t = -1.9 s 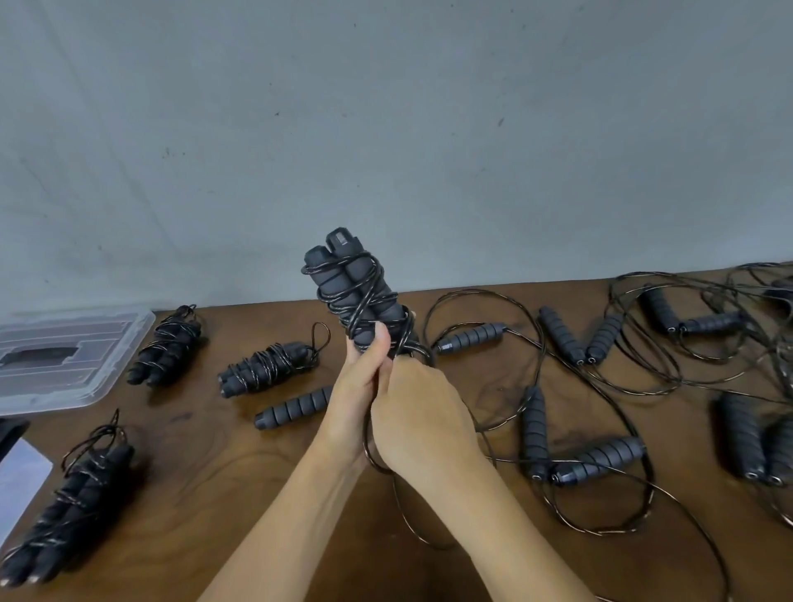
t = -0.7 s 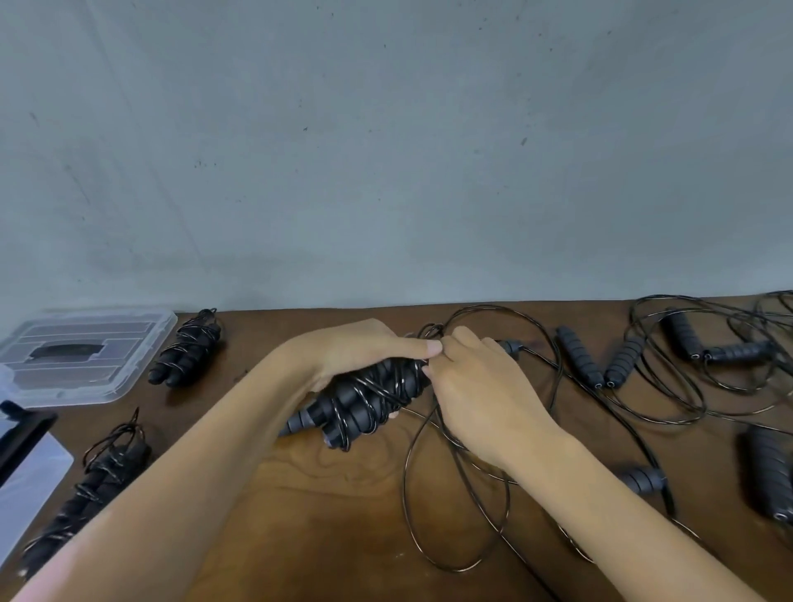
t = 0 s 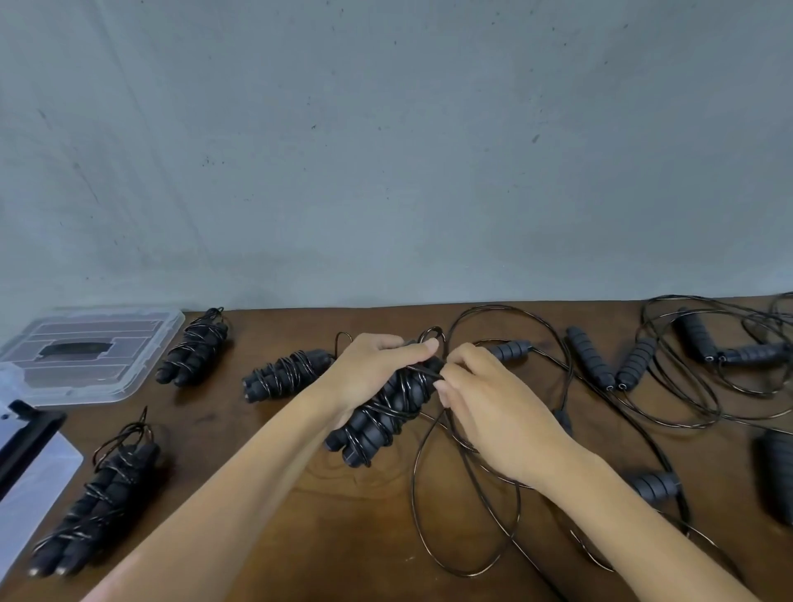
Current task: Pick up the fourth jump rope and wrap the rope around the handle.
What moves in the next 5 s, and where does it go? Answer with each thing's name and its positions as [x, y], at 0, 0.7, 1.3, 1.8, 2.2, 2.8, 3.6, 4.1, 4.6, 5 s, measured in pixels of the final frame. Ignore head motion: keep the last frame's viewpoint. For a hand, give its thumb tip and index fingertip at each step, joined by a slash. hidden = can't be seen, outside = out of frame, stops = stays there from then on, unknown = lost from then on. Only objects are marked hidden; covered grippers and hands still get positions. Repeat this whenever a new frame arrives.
black jump rope with foam handles: [387, 410] [349, 371] [275, 386] [261, 374] [272, 407] [262, 413] [270, 403] [274, 403] [298, 414] [240, 434]
left hand: [439, 341]/[427, 373] [371, 314]/[381, 333] [287, 332]/[285, 351] [268, 338]/[268, 340] [280, 362]/[285, 365] [278, 360]/[275, 318] [284, 365]/[261, 301] [291, 388]/[253, 309] [300, 402]/[297, 386] [248, 376]/[263, 393]
right hand: [440, 386]/[449, 402] [389, 333]/[389, 364] [322, 335]/[358, 332] [339, 343]/[301, 377] [347, 348]/[340, 348] [307, 352]/[301, 336] [298, 344]/[310, 352] [287, 354]/[289, 363] [339, 332]/[331, 346] [334, 330]/[325, 338]

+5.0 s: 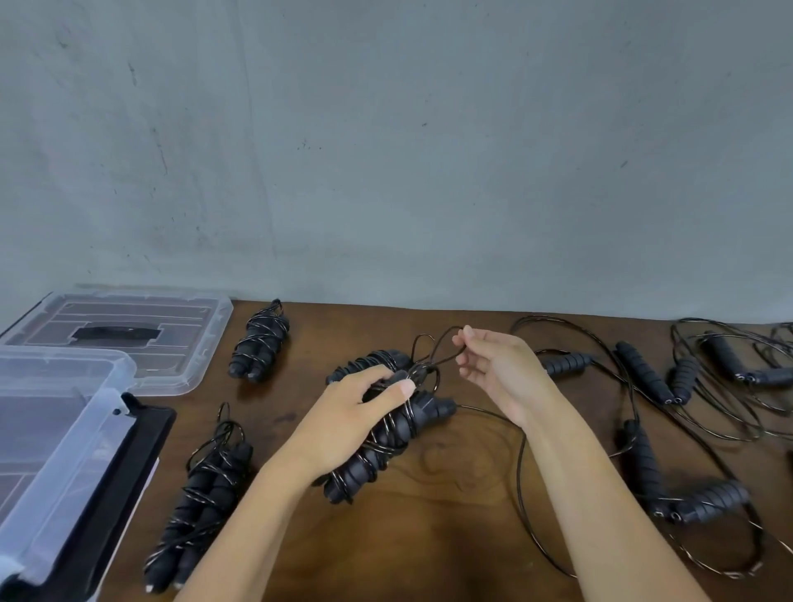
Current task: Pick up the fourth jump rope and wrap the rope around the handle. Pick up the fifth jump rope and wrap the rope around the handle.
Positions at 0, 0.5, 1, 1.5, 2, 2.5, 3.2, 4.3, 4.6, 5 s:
black jump rope with foam handles: [378, 437] [311, 466] [315, 512] [311, 506] [302, 470] stops
bundled black jump rope: [368, 367] [363, 374] [347, 356] [311, 346] [317, 344] stops
black jump rope with foam handles: [436, 410] [436, 410] [436, 410] [436, 410] [436, 410] [430, 416] [492, 328] [491, 293] [488, 297] [435, 308]
left hand: [413, 378]/[408, 396] [333, 410]/[316, 423] [326, 452]/[296, 469] [312, 437]/[285, 434] [387, 408]/[372, 393] [405, 433]/[401, 408] [478, 302]/[479, 300] [458, 241]/[480, 261] [442, 248]/[463, 269] [429, 258]/[448, 277]
right hand: [463, 334]/[454, 341] [397, 363]/[412, 352] [348, 340]/[375, 319] [308, 328]/[331, 313] [389, 316]/[392, 315] [543, 365]/[530, 367] [641, 356]/[628, 353] [602, 318]/[592, 309] [591, 345]/[582, 331] [582, 363]/[561, 356]

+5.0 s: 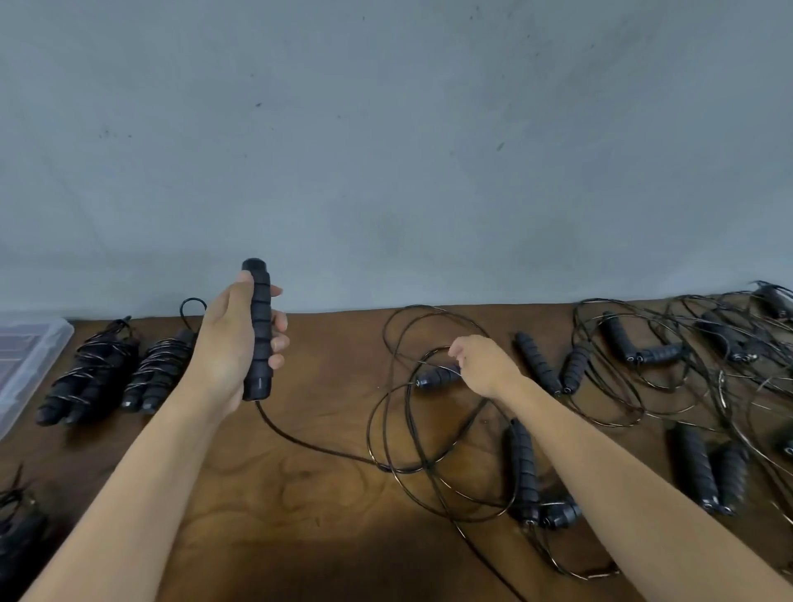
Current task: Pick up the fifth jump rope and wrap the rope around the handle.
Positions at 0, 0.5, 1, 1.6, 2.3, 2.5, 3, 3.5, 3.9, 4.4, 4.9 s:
black jump rope with foam handles: [258, 330] [267, 334] [350, 407] [357, 387] [371, 345] [377, 343] [360, 275] [405, 280] [439, 291] [446, 253] [441, 264]
left hand: [246, 272]/[280, 290] [273, 273]/[290, 299] [370, 409]/[367, 402] [379, 400]/[372, 396] [389, 368]/[381, 359] [389, 373]/[394, 360] [340, 233]/[347, 246] [416, 232]/[430, 244] [445, 226]/[459, 245] [464, 286]/[464, 286] [474, 305]/[478, 302]
right hand: [468, 363]/[449, 356] [437, 377]/[420, 355] [416, 380]/[405, 358] [390, 382]/[400, 360] [406, 327]/[385, 386] [378, 322]/[366, 343] [409, 253]/[397, 249] [415, 270]/[397, 258] [427, 284]/[414, 258] [431, 245]/[424, 234] [423, 254]/[419, 249]

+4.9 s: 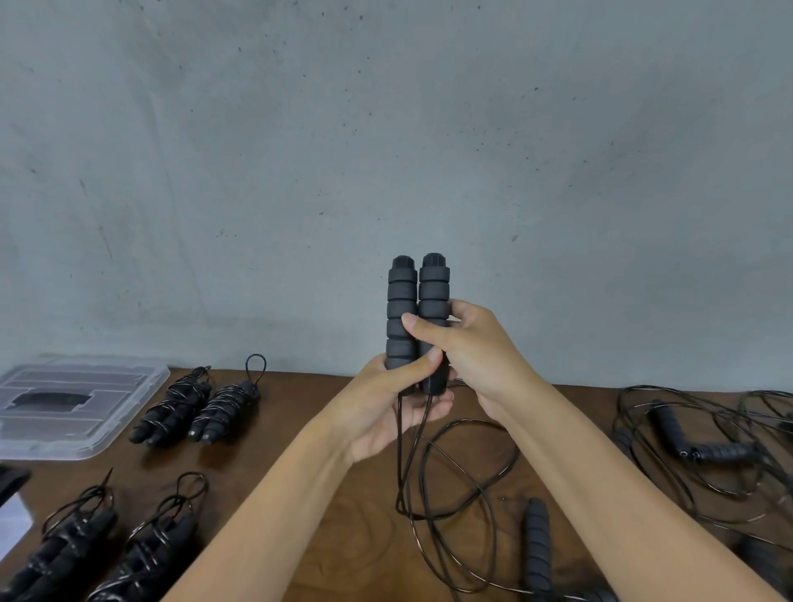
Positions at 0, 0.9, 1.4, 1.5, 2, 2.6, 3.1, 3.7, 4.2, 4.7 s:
black jump rope with foam handles: [418, 323] [344, 323] [399, 356] [408, 360] [446, 397] [447, 418] [385, 366] [298, 382] [293, 394] [305, 420]
left hand: [444, 356]/[456, 358] [372, 344]/[377, 354] [402, 358]/[419, 385] [411, 363]/[428, 391] [466, 405]/[451, 430] [438, 464]/[415, 474] [401, 381]/[401, 404] [312, 383]/[315, 397] [318, 409]/[303, 424] [337, 436]/[323, 439]
right hand: [406, 315]/[408, 313] [438, 407]/[445, 420] [422, 358]/[422, 360] [418, 352]/[414, 354] [415, 361]/[426, 350] [419, 388]/[419, 387] [400, 396]/[398, 418] [348, 431]/[357, 449] [315, 436]/[307, 443] [298, 410]/[301, 401]

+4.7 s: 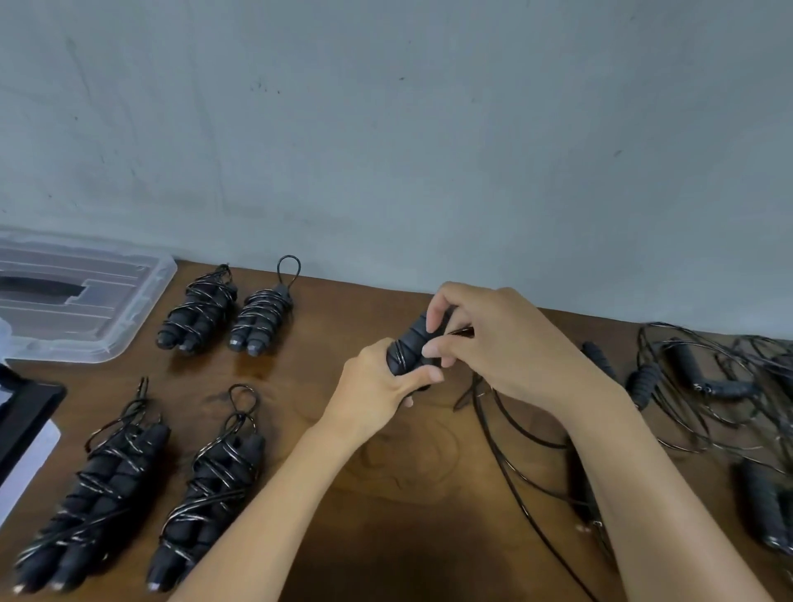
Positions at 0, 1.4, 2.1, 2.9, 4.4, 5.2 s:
black jump rope with foam handles: [414, 348] [436, 372] [423, 310] [328, 278] [469, 354] [437, 336]
left hand: [441, 366]/[414, 366] [421, 396]/[413, 392] [418, 327]/[418, 335] [338, 278]/[328, 280] [456, 395]/[455, 365] [441, 342]/[439, 363]
right hand: [424, 340]/[431, 331] [495, 292]/[497, 330] [471, 340]/[467, 373] [486, 349]/[483, 370] [487, 310]/[487, 327] [493, 350]/[481, 357]

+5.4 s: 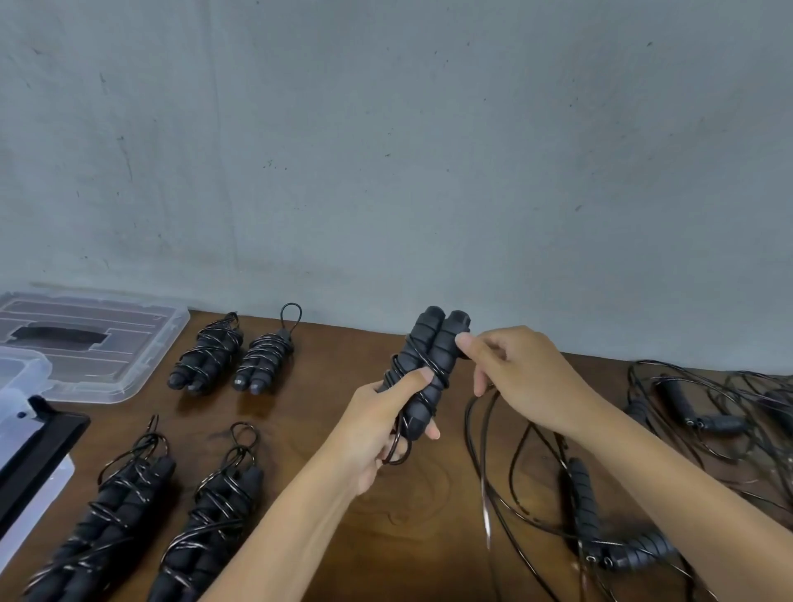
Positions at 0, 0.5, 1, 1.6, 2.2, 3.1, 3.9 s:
black jump rope with foam handles: [424, 369] [432, 375] [414, 363] [398, 372] [451, 395] [411, 351] [420, 372]
left hand: [430, 371]/[432, 395] [443, 393]/[438, 390] [420, 372]/[422, 373] [405, 385]/[400, 388] [438, 420]/[428, 414] [413, 366]/[414, 370] [421, 387]/[416, 387]
right hand: [460, 333]/[476, 386] [466, 337]/[488, 386] [470, 373]/[466, 388] [502, 376]/[505, 399] [474, 314]/[480, 321] [491, 351]/[484, 362] [512, 341]/[536, 348]

